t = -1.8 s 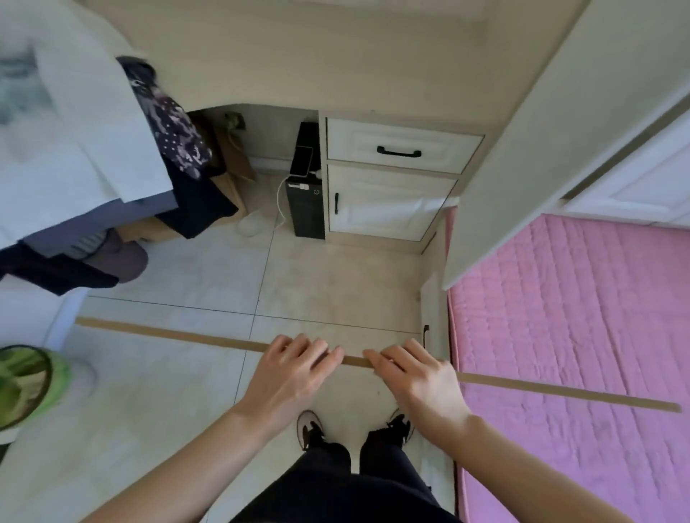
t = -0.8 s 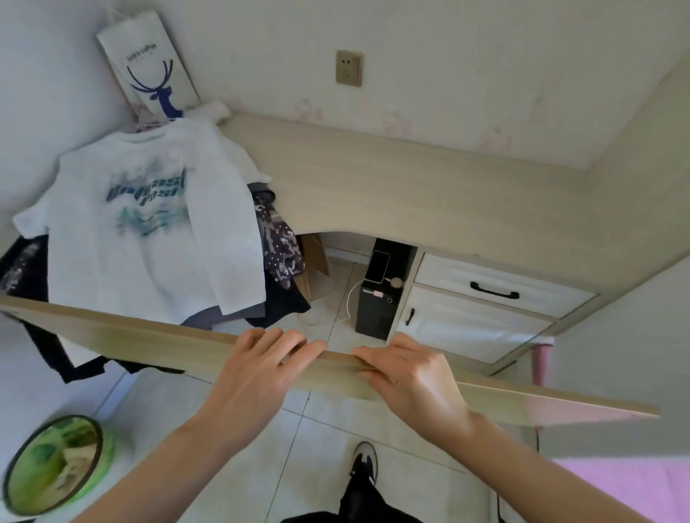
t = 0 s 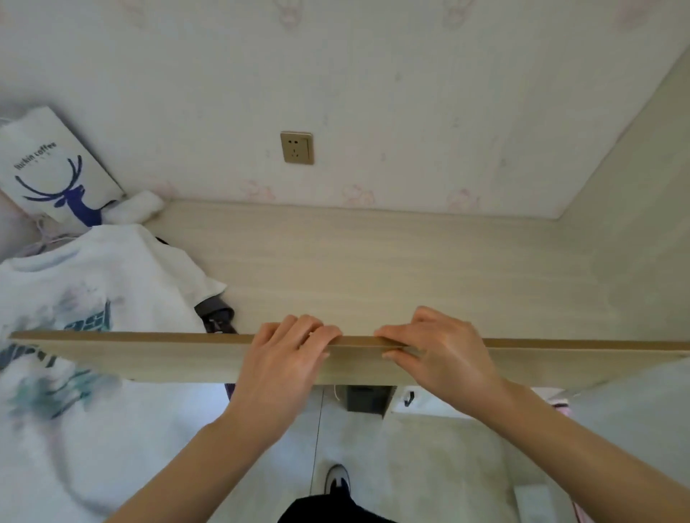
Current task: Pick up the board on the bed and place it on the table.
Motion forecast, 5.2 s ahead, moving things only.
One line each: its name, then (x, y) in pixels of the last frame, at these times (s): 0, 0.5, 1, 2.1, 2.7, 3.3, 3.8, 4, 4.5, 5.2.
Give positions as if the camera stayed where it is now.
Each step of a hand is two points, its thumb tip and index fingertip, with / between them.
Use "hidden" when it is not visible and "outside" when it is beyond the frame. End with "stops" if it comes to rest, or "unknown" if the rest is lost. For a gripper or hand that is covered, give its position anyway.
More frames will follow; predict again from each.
long wooden board: (356, 360) (379, 273) (431, 224) (408, 208) (405, 225) (404, 259) (402, 268) (402, 263) (396, 267) (376, 266)
left hand: (322, 354)/(334, 335) (355, 258)/(365, 248) (405, 221)/(409, 218) (391, 197)/(395, 190) (385, 244)/(386, 219) (387, 268)/(385, 251) (387, 275)/(384, 260) (387, 275)/(383, 261) (383, 276)/(381, 260) (365, 274)/(363, 258)
right hand: (384, 354)/(374, 335) (403, 270)/(401, 249) (445, 225)/(440, 217) (423, 204)/(422, 196) (412, 212)/(411, 190) (408, 236)/(404, 224) (407, 243)/(403, 235) (397, 227)/(394, 223) (420, 271)/(432, 250) (394, 271)/(410, 248)

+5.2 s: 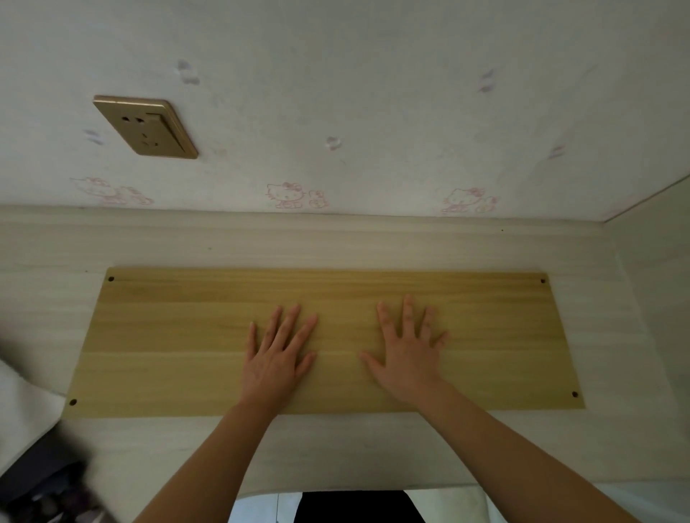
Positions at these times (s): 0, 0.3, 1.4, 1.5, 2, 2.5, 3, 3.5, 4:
long wooden board: (329, 340) (308, 337) (304, 333) (302, 333) (300, 339) stops
left hand: (312, 352)/(310, 317) (288, 348)/(284, 312) (244, 345)/(229, 308) (244, 345)/(230, 307) (255, 354)/(251, 322) (306, 486)/(306, 454) outside outside outside
right hand: (358, 350)/(384, 300) (340, 344)/(363, 297) (367, 342)/(381, 307) (366, 343)/(381, 308) (376, 356)/(393, 319) (420, 508)/(430, 459) outside outside outside

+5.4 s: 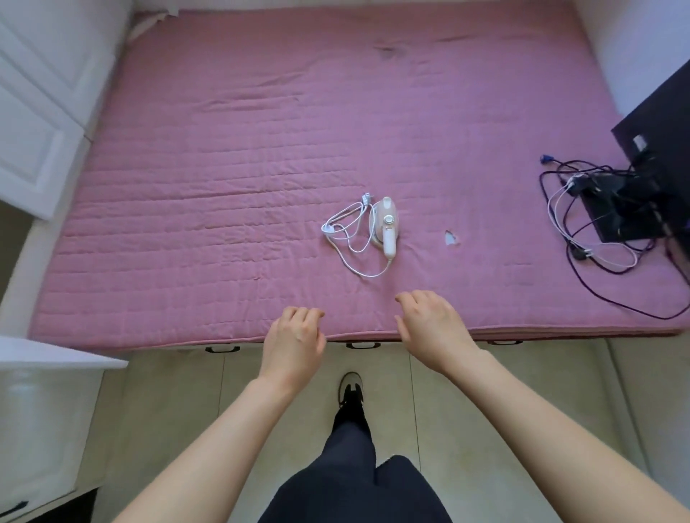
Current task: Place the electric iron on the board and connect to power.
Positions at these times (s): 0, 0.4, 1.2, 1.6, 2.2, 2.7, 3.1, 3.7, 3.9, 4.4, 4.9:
cream electric iron: (387, 223) (387, 223) (387, 223) (389, 226) (390, 221) (405, 211) (416, 207) (423, 200) (424, 188) (418, 166) (383, 156)
white oval iron base: hidden hidden (376, 218) (376, 218) (376, 218) (376, 218) (387, 216) (385, 209) (382, 200) (354, 176) (306, 180)
white power cord with plug: (347, 226) (347, 226) (347, 226) (352, 226) (349, 230) (349, 222) (353, 221) (357, 216) (350, 209) (314, 197) (259, 212)
left hand: (314, 339)/(318, 324) (345, 272)/(346, 272) (352, 228)/(346, 220) (373, 238)/(356, 228) (359, 233)/(355, 241) (360, 219)/(364, 225) (373, 211)/(374, 221) (373, 209)/(371, 213) (369, 203)/(367, 208) (336, 184)/(336, 191) (286, 195)/(286, 207)
right hand: (400, 316)/(404, 308) (411, 246)/(412, 241) (391, 225)/(400, 229) (380, 238)/(395, 238) (385, 236)/(389, 239) (400, 227)/(405, 229) (411, 223)/(416, 225) (420, 220)/(424, 219) (422, 210)/(426, 209) (418, 196)/(423, 196) (392, 194)/(395, 189)

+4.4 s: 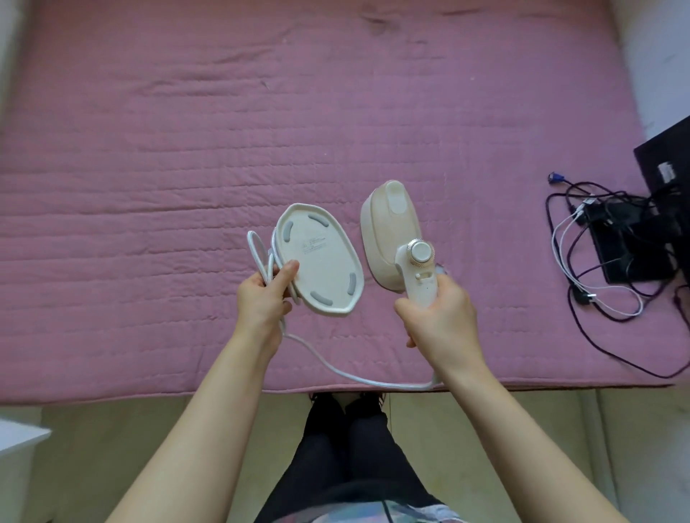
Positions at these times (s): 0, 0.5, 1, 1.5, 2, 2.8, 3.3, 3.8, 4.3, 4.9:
cream electric iron: (408, 250) (353, 280) (293, 404) outside outside hidden hidden hidden hidden hidden
white oval iron base: (319, 260) (235, 317) (158, 522) outside outside hidden hidden hidden hidden hidden
white power cord with plug: (267, 270) (185, 323) (142, 517) outside outside outside outside hidden hidden outside
left hand: (295, 263)/(294, 274) (206, 329)/(207, 346) outside outside outside unknown
right hand: (405, 304)/(413, 302) (365, 354)/(370, 346) (355, 463)/(351, 458) outside outside unknown

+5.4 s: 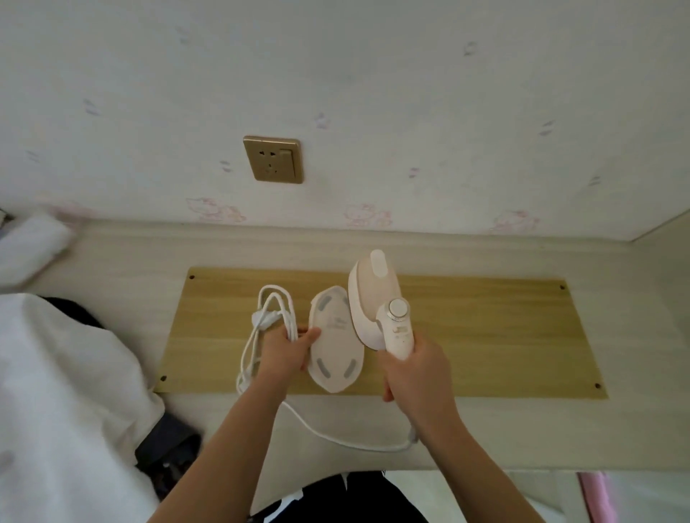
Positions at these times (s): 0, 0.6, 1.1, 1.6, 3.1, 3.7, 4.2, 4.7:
cream electric iron: (383, 307) (402, 317) (384, 321) (366, 326) (362, 346) stops
white oval iron base: (335, 339) (353, 333) (349, 332) (341, 331) (341, 345) stops
white power cord with plug: (266, 321) (278, 323) (280, 325) (283, 327) (260, 303) (289, 325) (251, 340) (281, 335)
left hand: (317, 331)/(313, 334) (329, 318)/(326, 337) (333, 320)/(333, 331) (334, 319)/(333, 332) (264, 311)/(276, 312) (272, 322)/(286, 346) (234, 286)/(256, 315) (285, 303)/(308, 323)
right hand: (384, 357)/(389, 351) (395, 363)/(401, 359) (377, 365)/(385, 358) (357, 367)/(367, 362) (299, 321)/(295, 329) (333, 300)/(329, 293) (330, 322)/(330, 304) (328, 267)/(316, 273)

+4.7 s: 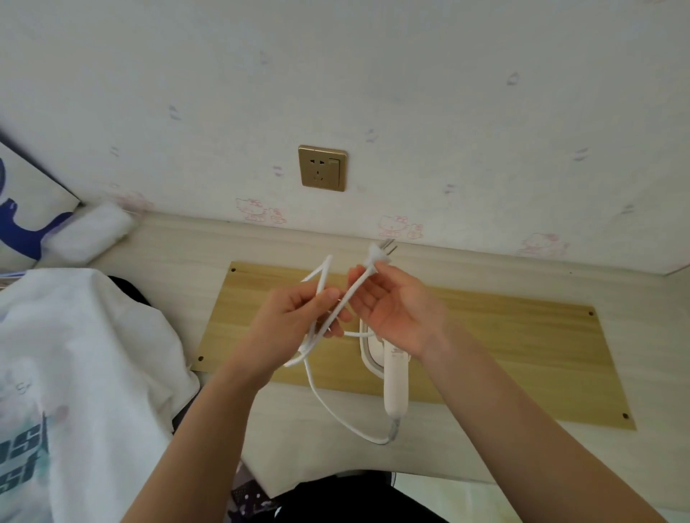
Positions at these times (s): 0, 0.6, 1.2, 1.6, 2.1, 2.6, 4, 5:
white power cord with plug: (325, 318) (310, 330) (289, 295) (276, 302) (280, 282) (302, 304) (286, 271) (291, 268)
left hand: (332, 288)/(350, 308) (297, 260)/(306, 269) (267, 281)/(295, 289) (233, 298)/(238, 305) (250, 269)/(256, 277) (310, 283)/(320, 275) (315, 192)/(311, 178) (307, 186)/(309, 173)
right hand: (370, 262)/(359, 266) (374, 264)/(355, 264) (347, 205)/(355, 196) (372, 190)/(379, 186) (393, 227)/(387, 218) (371, 228)/(371, 218) (317, 196)/(322, 192) (319, 183)/(322, 175)

